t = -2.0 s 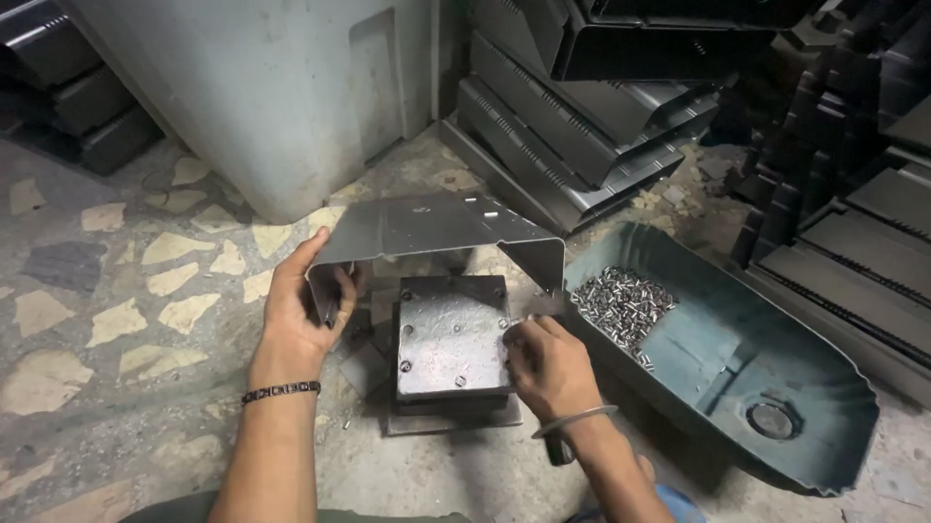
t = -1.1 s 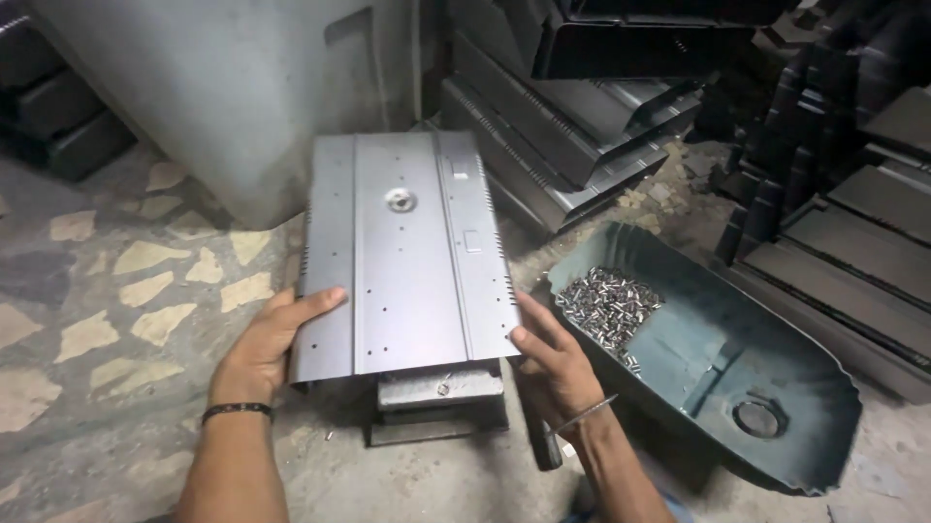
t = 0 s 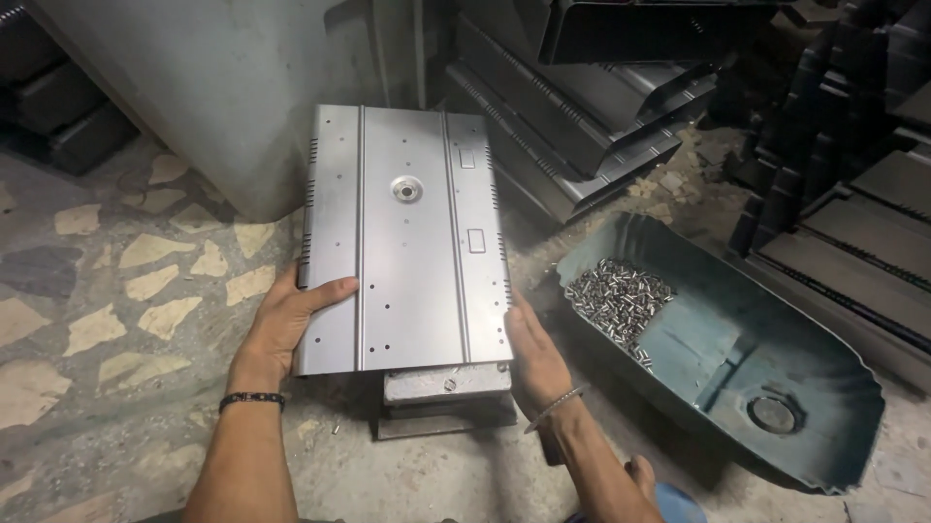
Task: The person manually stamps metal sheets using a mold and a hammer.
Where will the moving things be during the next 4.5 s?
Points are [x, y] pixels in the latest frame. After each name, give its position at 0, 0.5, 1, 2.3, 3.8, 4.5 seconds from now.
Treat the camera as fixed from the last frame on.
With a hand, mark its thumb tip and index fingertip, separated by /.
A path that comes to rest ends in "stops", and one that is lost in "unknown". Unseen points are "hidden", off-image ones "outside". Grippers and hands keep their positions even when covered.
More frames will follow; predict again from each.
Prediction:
hammer with dark handle: [543, 426] [543, 426] [543, 426] [564, 351] [726, 266] [546, 381]
right hand: [514, 310]/[501, 286] [513, 312]/[504, 288] [512, 312]/[504, 291] [559, 386]/[582, 386] [653, 379]/[703, 312] [567, 387]/[597, 345]

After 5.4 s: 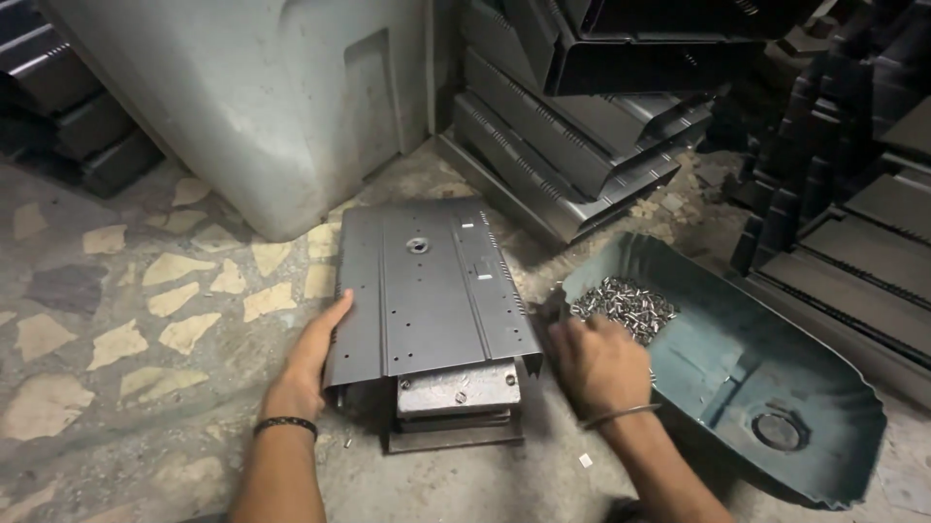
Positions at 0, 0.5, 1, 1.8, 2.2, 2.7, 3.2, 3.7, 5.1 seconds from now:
folded grey sheet-metal panel: [426, 288] [435, 271] [442, 230] [447, 223] [448, 219] [436, 244] [437, 283] stops
hammer with dark handle: [557, 334] [514, 375] stops
left hand: [350, 293]/[366, 308] [345, 285]/[351, 300] [318, 209]/[340, 208] [331, 242]/[353, 235] [337, 242]/[356, 239] [356, 258]/[364, 271] [368, 290]/[388, 309] [372, 291]/[374, 316] [380, 298]/[375, 342]
right hand: [566, 336]/[569, 331] [604, 328]/[606, 328] [637, 330]/[641, 312] [422, 313]/[432, 309] [405, 321]/[415, 313] [599, 229]/[601, 241] [532, 272]/[517, 310] [512, 309]/[510, 317] [514, 324]/[522, 324]

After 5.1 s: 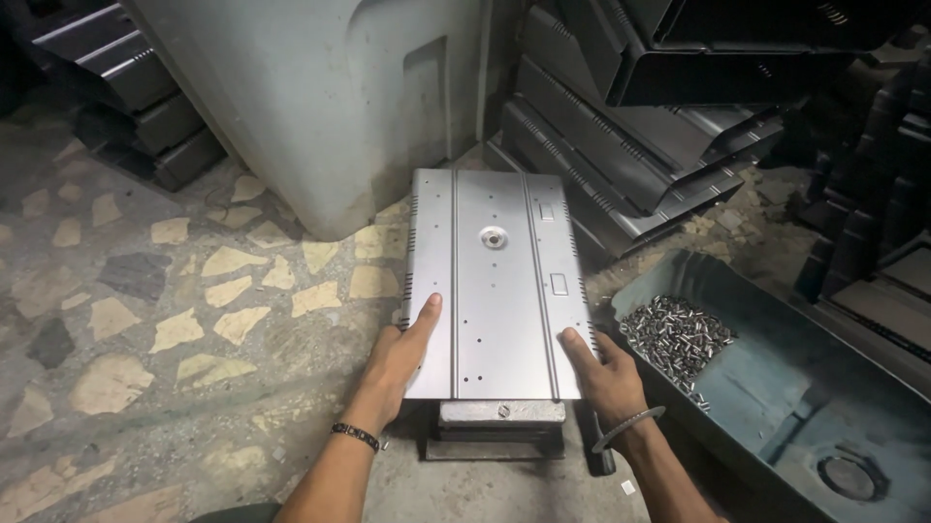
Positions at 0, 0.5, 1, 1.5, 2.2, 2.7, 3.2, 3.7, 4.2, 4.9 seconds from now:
hammer with dark handle: [589, 421] [589, 421] [599, 414] [624, 379] [681, 306] [514, 351] [503, 343] [532, 321] [518, 338] [503, 357]
left hand: [436, 299]/[425, 343] [435, 301]/[432, 338] [442, 301]/[429, 336] [445, 302]/[426, 341] [438, 296]/[426, 334] [432, 294]/[422, 320] [431, 294]/[403, 318] [432, 294]/[412, 311] [434, 295]/[417, 332] [435, 301]/[430, 327]
right hand: [569, 335]/[573, 334] [567, 335]/[571, 335] [608, 373]/[618, 375] [609, 400]/[620, 411] [613, 404]/[615, 402] [504, 397]/[537, 394] [499, 384]/[522, 351] [524, 362]/[554, 324] [520, 382]/[543, 333] [508, 407]/[523, 339]

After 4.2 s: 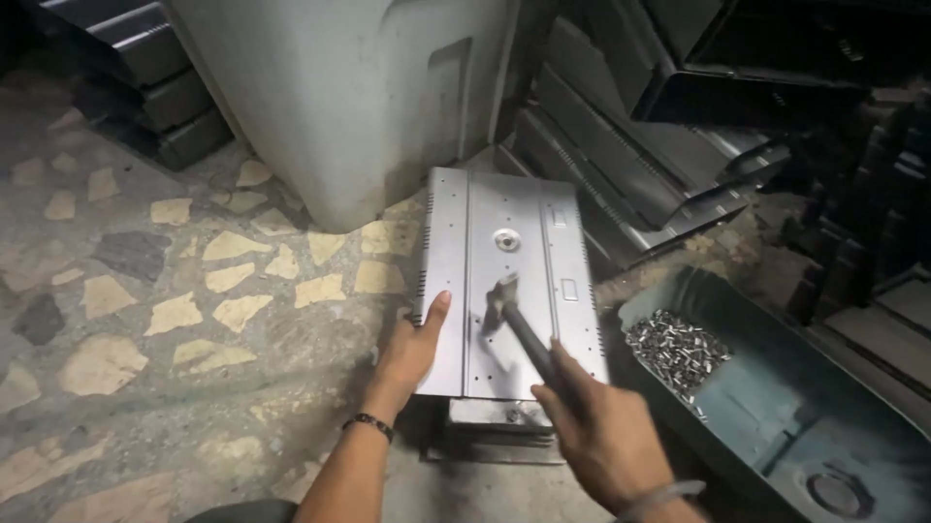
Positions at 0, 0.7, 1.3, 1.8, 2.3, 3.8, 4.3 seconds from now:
folded grey sheet-metal panel: [508, 283] [513, 288] [512, 285] [516, 288] [518, 289] [517, 304] [513, 305]
hammer with dark handle: [532, 344] [517, 363] [527, 331] [530, 340] [536, 345] [744, 342] [717, 362]
left hand: [446, 296]/[423, 332] [448, 303]/[438, 328] [446, 301]/[425, 323] [449, 303]/[430, 328] [452, 306]/[421, 328] [456, 309]/[439, 334] [451, 315]/[456, 334]
right hand: [534, 388]/[556, 340] [521, 412]/[538, 346] [536, 393]/[548, 327] [539, 402]/[549, 340] [544, 402]/[546, 331] [745, 359]/[749, 346] [666, 388]/[661, 374]

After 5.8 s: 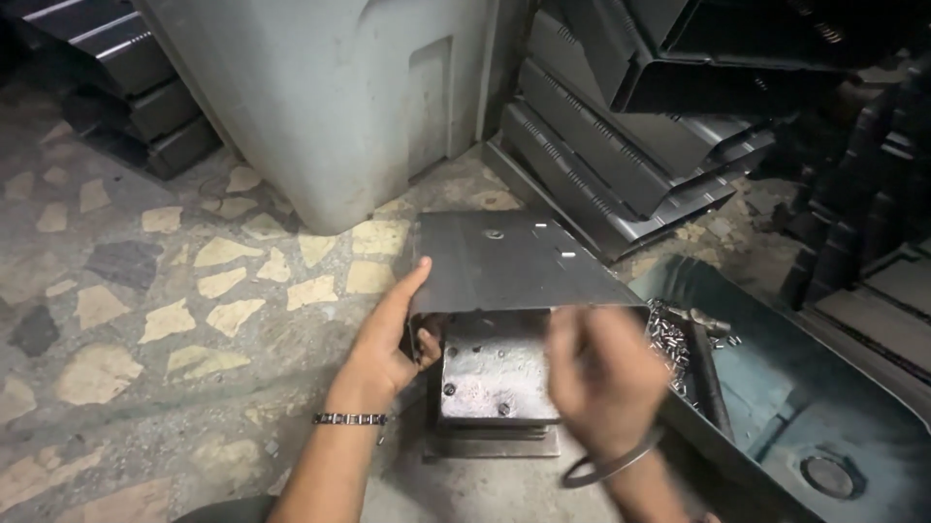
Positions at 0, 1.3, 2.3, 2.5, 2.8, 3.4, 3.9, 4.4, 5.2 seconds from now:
folded grey sheet-metal panel: [509, 264] [498, 285] [493, 291] [493, 289] [494, 294] [497, 288] [492, 287] [497, 289] [501, 288]
hammer with dark handle: [704, 366] [704, 366] [704, 366] [704, 366] [704, 366] [719, 363] [721, 281] [579, 353] [542, 365]
left hand: [426, 262]/[429, 285] [445, 298]/[436, 321] [444, 304]/[423, 348] [444, 304]/[416, 343] [449, 311]/[420, 348] [457, 313]/[436, 342] [456, 311]/[435, 352] [457, 311]/[443, 340] [459, 308]/[440, 352]
right hand: [564, 313]/[571, 334] [568, 327]/[568, 323] [563, 328]/[568, 330] [565, 328]/[567, 328] [570, 323]/[578, 327] [678, 368]/[719, 353] [736, 272]/[718, 289] [541, 361]/[563, 370] [525, 390]/[550, 390]

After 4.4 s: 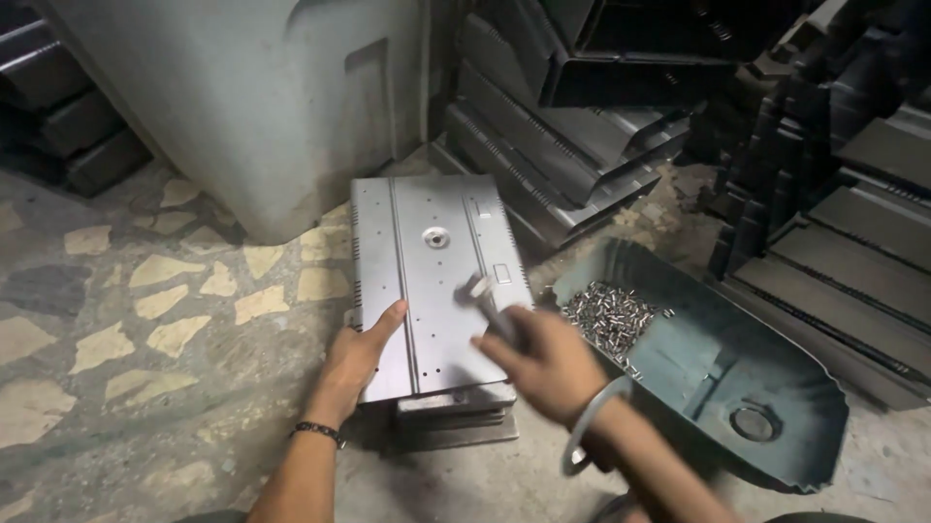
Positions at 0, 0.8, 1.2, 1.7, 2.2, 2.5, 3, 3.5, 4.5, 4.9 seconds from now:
hammer with dark handle: [506, 328] [477, 345] [466, 348] [460, 346] [454, 353] [570, 166] [611, 149] [529, 244] [615, 320] [624, 328]
left hand: [402, 306]/[393, 337] [404, 303]/[391, 349] [401, 306]/[386, 357] [403, 307]/[395, 347] [402, 304]/[391, 352] [405, 306]/[397, 358] [402, 306]/[393, 362] [402, 304]/[405, 320] [393, 304]/[401, 321] [374, 302]/[393, 321]
right hand: [478, 342]/[501, 350] [467, 372]/[493, 371] [464, 373]/[486, 369] [462, 371]/[483, 365] [468, 371]/[475, 354] [511, 231]/[512, 231] [534, 204]/[537, 215] [486, 290]/[512, 279] [597, 325]/[598, 314] [606, 352]/[594, 340]

